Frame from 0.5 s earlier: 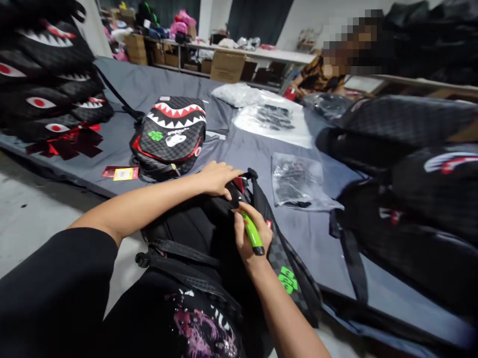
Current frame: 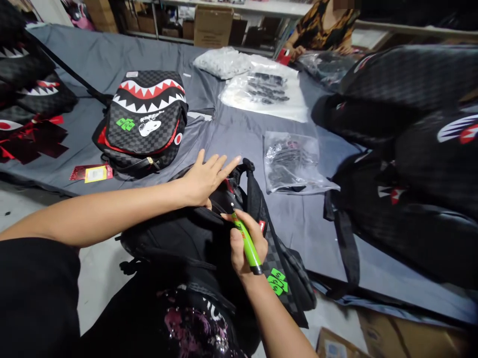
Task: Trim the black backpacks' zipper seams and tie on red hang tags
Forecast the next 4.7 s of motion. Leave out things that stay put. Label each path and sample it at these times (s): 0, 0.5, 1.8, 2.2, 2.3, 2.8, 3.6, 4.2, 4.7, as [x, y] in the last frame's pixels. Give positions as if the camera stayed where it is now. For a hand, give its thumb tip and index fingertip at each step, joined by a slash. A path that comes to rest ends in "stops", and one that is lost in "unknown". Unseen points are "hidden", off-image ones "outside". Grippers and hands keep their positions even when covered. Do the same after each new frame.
black checkered shark backpack: [203, 239] [203, 237] [196, 236] stops
green pen-shaped trimming tool: [246, 242] [243, 234] [232, 214] [236, 213] [236, 212] [234, 211] [231, 212] [228, 211] [226, 209]
left hand: [213, 205]/[237, 159] [211, 202]/[236, 162] [217, 199]/[247, 165] [219, 195]/[247, 164] [220, 193]/[247, 163] [222, 188]/[246, 164] [222, 189]/[245, 164] [222, 187]/[244, 163] [203, 193]/[229, 154]
right hand: [232, 230]/[237, 212] [228, 222]/[233, 209] [225, 214]/[221, 207] [227, 213]/[223, 205] [226, 213]/[222, 204] [224, 210]/[220, 203] [223, 211]/[219, 203] [221, 210]/[217, 204] [216, 208]/[212, 200]

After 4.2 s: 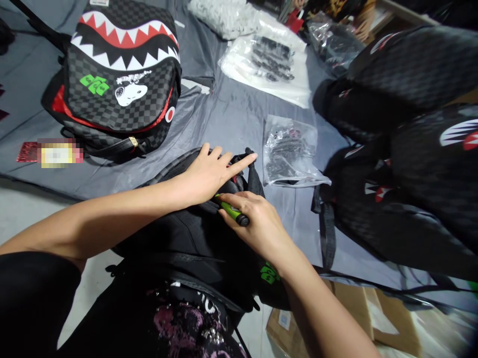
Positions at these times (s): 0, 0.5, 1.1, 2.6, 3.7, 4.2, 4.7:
black checkered shark backpack: [193, 235] [190, 237] [196, 234] [180, 244] [181, 230] [179, 229] [178, 237]
green pen-shaped trimming tool: [232, 212] [230, 211] [221, 209] [181, 215] [176, 203] [179, 203] [184, 207]
left hand: [224, 181]/[254, 154] [201, 187]/[239, 141] [190, 181]/[227, 148] [146, 189]/[179, 140] [150, 182]/[180, 143] [155, 185]/[185, 140] [159, 183]/[189, 147]
right hand: [223, 210]/[218, 202] [218, 209]/[214, 198] [211, 209]/[206, 199] [170, 215]/[166, 203] [168, 204]/[164, 193] [170, 203]/[166, 192] [174, 207]/[171, 196]

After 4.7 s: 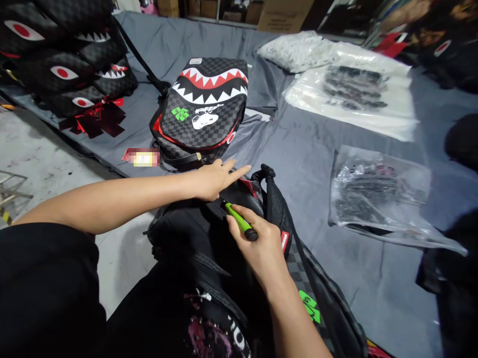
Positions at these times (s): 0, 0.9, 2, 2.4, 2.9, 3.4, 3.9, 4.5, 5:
black checkered shark backpack: [224, 249] [221, 243] [228, 240] [225, 243] [222, 243] [224, 252] [220, 249] [219, 247] [214, 244]
green pen-shaped trimming tool: [239, 220] [223, 218] [215, 238] [215, 231] [215, 233] [326, 258] [371, 234] [355, 224] [401, 261]
left hand: [215, 193]/[250, 167] [212, 190]/[250, 166] [206, 192]/[232, 158] [207, 197]/[241, 154] [207, 198]/[246, 161] [211, 193]/[248, 166] [212, 189]/[243, 168] stops
right hand: [229, 217]/[227, 207] [230, 221]/[222, 218] [221, 226]/[213, 214] [225, 228]/[212, 203] [226, 226]/[215, 204] [295, 232]/[279, 205] [370, 239]/[371, 228] [355, 225]/[358, 226] [366, 242]/[363, 242]

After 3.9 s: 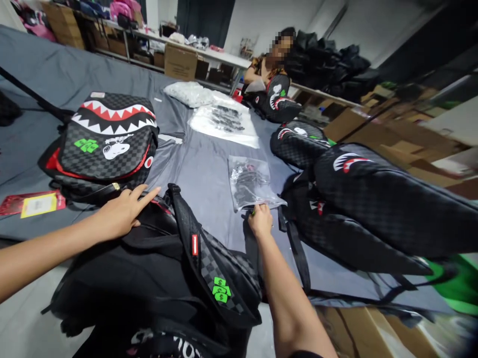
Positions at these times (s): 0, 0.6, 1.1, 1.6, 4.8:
black checkered shark backpack: [153, 273] [152, 273] [146, 272] [144, 279] outside
green pen-shaped trimming tool: [253, 211] [246, 207] [261, 223] [165, 222] hidden
small black and pink tag: hidden hidden [242, 217] [155, 217] hidden
left hand: [136, 216]/[159, 189] [136, 215]/[158, 189] [142, 221]/[159, 188] [121, 217]/[118, 194] [345, 214]/[370, 193]
right hand: [253, 214]/[253, 207] [245, 208]/[248, 208] [246, 218]/[247, 218] [171, 227]/[157, 222] unknown

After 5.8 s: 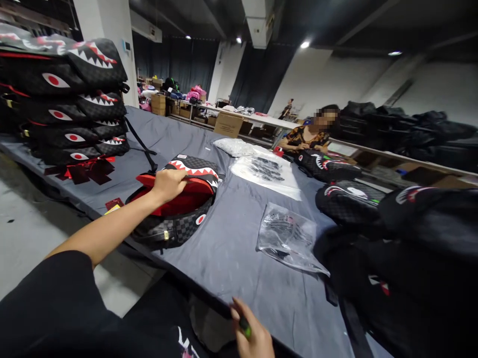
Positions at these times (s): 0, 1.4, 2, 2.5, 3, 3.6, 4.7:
black checkered shark backpack: [178, 199] [192, 245] [240, 279] [232, 265] [213, 263] [220, 261] [218, 234]
green pen-shaped trimming tool: [243, 325] [225, 300] [233, 299] [279, 281] [286, 286] [276, 275] [293, 304]
left hand: [184, 179]/[184, 177] [201, 245]/[200, 222] [145, 253]/[155, 239] [223, 328]/[236, 306] [241, 311]/[250, 298] [267, 245]/[253, 225] [253, 274]/[255, 268]
right hand: [227, 302]/[222, 288] [227, 260]/[223, 264] [227, 284]/[213, 257] [272, 280]/[276, 268] [284, 275]/[282, 265] [273, 263]/[272, 257] [281, 286]/[272, 286]

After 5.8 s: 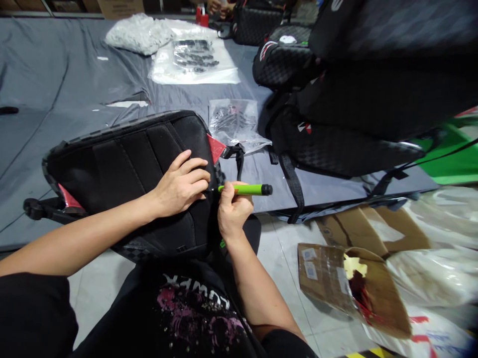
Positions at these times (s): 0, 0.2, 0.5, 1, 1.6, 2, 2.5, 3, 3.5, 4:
black checkered shark backpack: [134, 185] [133, 185] [135, 186] [135, 189] [136, 194] [154, 202] [148, 210] [91, 344] [130, 323] [150, 263]
green pen-shaped trimming tool: [245, 189] [243, 189] [243, 187] [242, 187] [239, 186] [243, 187] [240, 211] [235, 254] [199, 241] [180, 231]
left hand: [206, 192]/[204, 189] [205, 192]/[204, 189] [205, 192]/[204, 189] [205, 193]/[203, 188] [205, 192]/[203, 189] [208, 194]/[204, 187] [206, 199]/[198, 190] [185, 237]/[158, 215] [152, 207]/[151, 189] [170, 182]/[175, 149]

